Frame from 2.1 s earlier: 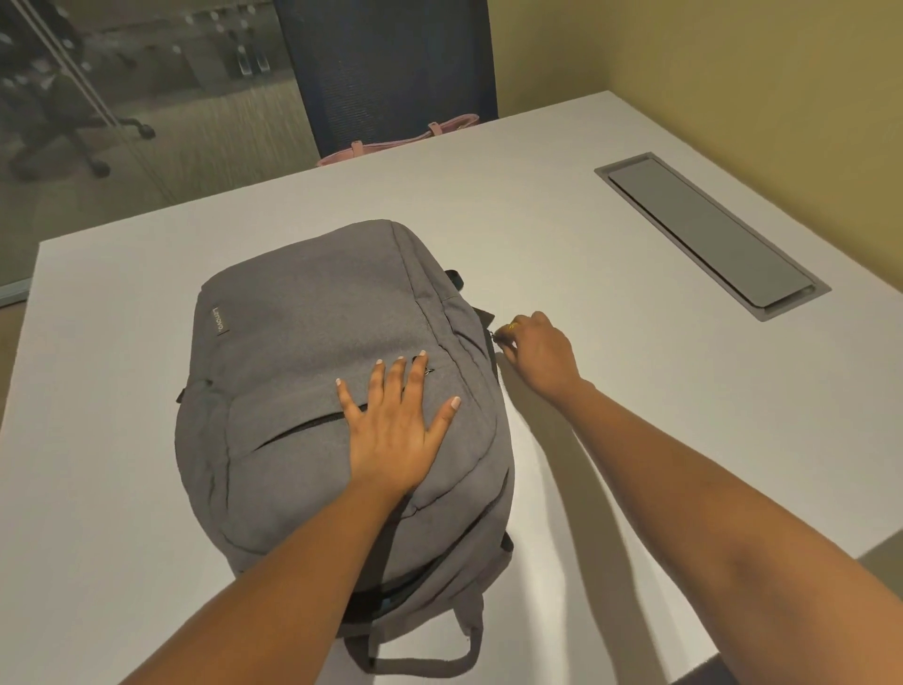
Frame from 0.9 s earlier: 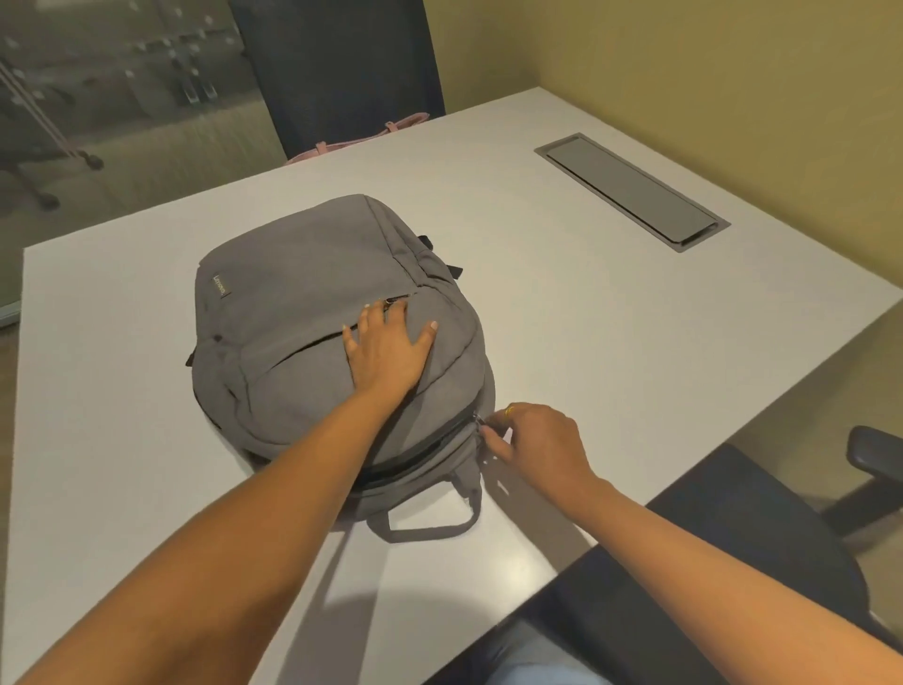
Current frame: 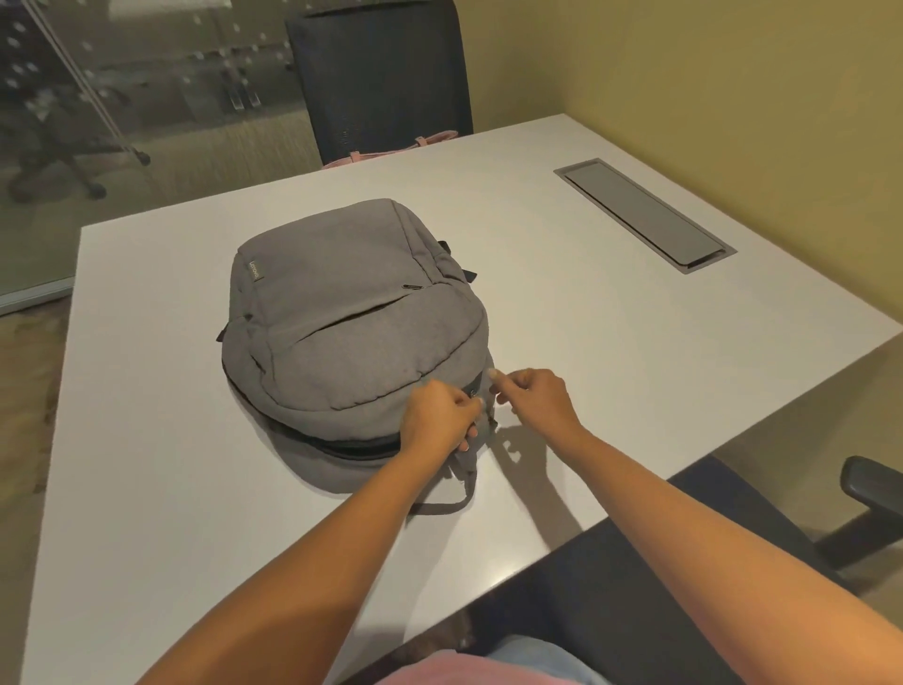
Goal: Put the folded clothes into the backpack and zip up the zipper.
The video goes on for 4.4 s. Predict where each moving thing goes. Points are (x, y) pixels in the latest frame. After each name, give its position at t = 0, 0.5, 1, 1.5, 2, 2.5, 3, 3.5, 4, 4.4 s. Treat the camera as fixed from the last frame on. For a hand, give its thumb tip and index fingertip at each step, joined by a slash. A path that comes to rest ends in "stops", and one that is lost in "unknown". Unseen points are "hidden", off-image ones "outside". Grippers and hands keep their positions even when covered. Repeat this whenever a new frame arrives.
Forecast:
left hand: (475, 395)/(477, 422) (422, 427)/(412, 455) (374, 450)/(363, 474) (355, 453)/(342, 470) (251, 445)/(246, 467) (245, 440)/(239, 460) (212, 376)/(196, 398) (186, 357)/(178, 359) (211, 358)/(204, 345) (340, 463)/(329, 422)
right hand: (487, 369)/(498, 403) (490, 377)/(505, 389) (374, 451)/(378, 433) (396, 449)/(390, 445) (362, 442)/(372, 433) (286, 439)/(299, 430) (277, 428)/(296, 421) (265, 423)/(280, 420) (277, 451)/(280, 439) (387, 465)/(388, 437)

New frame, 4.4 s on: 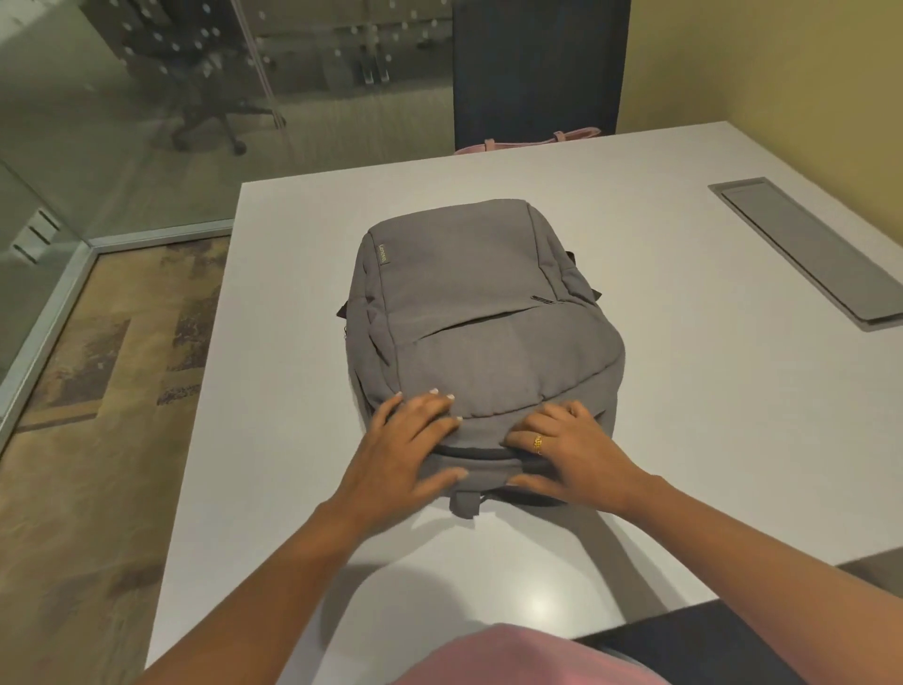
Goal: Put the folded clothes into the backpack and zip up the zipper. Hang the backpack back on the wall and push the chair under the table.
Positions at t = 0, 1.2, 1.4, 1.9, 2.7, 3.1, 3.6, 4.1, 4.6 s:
gray backpack: (483, 342) (477, 185) (460, 218) (446, 266) (439, 320) (444, 321) (439, 336) (463, 269) (742, 155)
left hand: (463, 465)/(455, 419) outside outside (360, 43)/(359, 3) (395, 193)/(327, 106) (344, 141)/(342, 98) (335, 179)/(357, 133) (384, 73)/(408, 22) outside
right hand: (508, 477)/(507, 447) outside outside (463, 130)/(506, 44) (481, 178)/(492, 113) (485, 216)/(503, 155) (498, 207)/(507, 121) (582, 71)/(574, 11) outside

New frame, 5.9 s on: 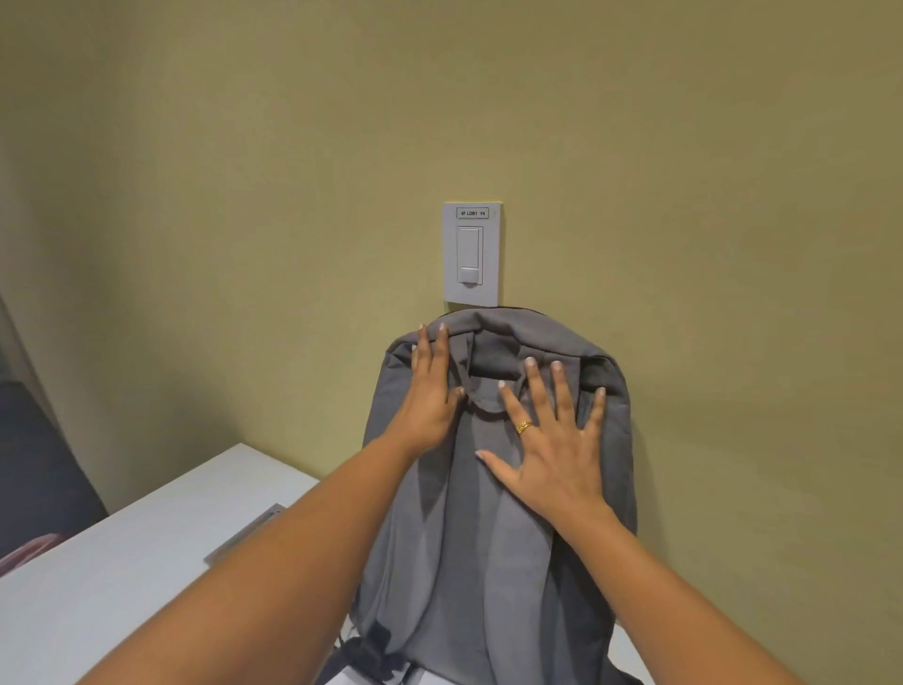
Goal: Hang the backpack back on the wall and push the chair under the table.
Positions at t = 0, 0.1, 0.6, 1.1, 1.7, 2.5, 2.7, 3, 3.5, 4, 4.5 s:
left hand: (462, 383)/(441, 320) (470, 390)/(439, 333) (492, 488)/(464, 423) (480, 503)/(452, 443) (443, 668)/(408, 573) unknown
right hand: (482, 446)/(507, 378) (486, 439)/(509, 375) (494, 434)/(500, 381) (481, 499)/(491, 447) (467, 659)/(476, 593) unknown

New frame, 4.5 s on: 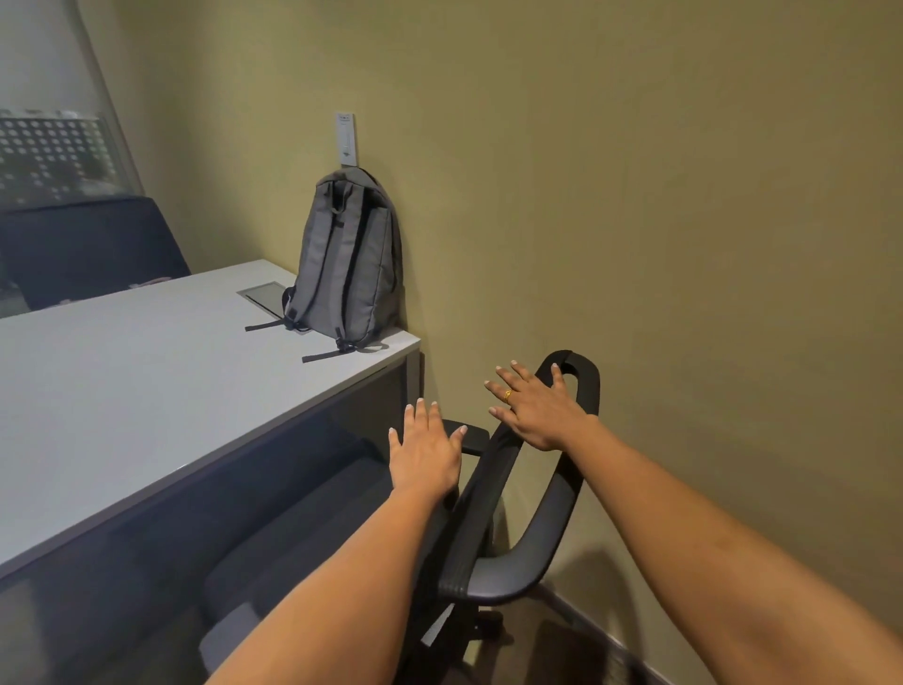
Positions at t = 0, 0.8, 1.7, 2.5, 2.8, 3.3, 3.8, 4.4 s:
black office chair: (459, 551) (466, 551) (446, 541) (382, 529) (364, 518) (335, 490) (310, 476) (299, 460)
left hand: (460, 422)/(432, 396) (538, 406)/(486, 397) (500, 396)/(450, 390) (387, 413)/(355, 412) (364, 401)/(336, 407) (319, 374)/(304, 402) (280, 359)/(264, 373) (270, 336)/(247, 349)
right hand: (491, 404)/(487, 374) (527, 406)/(500, 386) (503, 384)/(477, 379) (399, 399)/(387, 407) (377, 396)/(360, 391) (335, 362)/(338, 370) (305, 341)/(306, 350) (289, 339)/(295, 354)

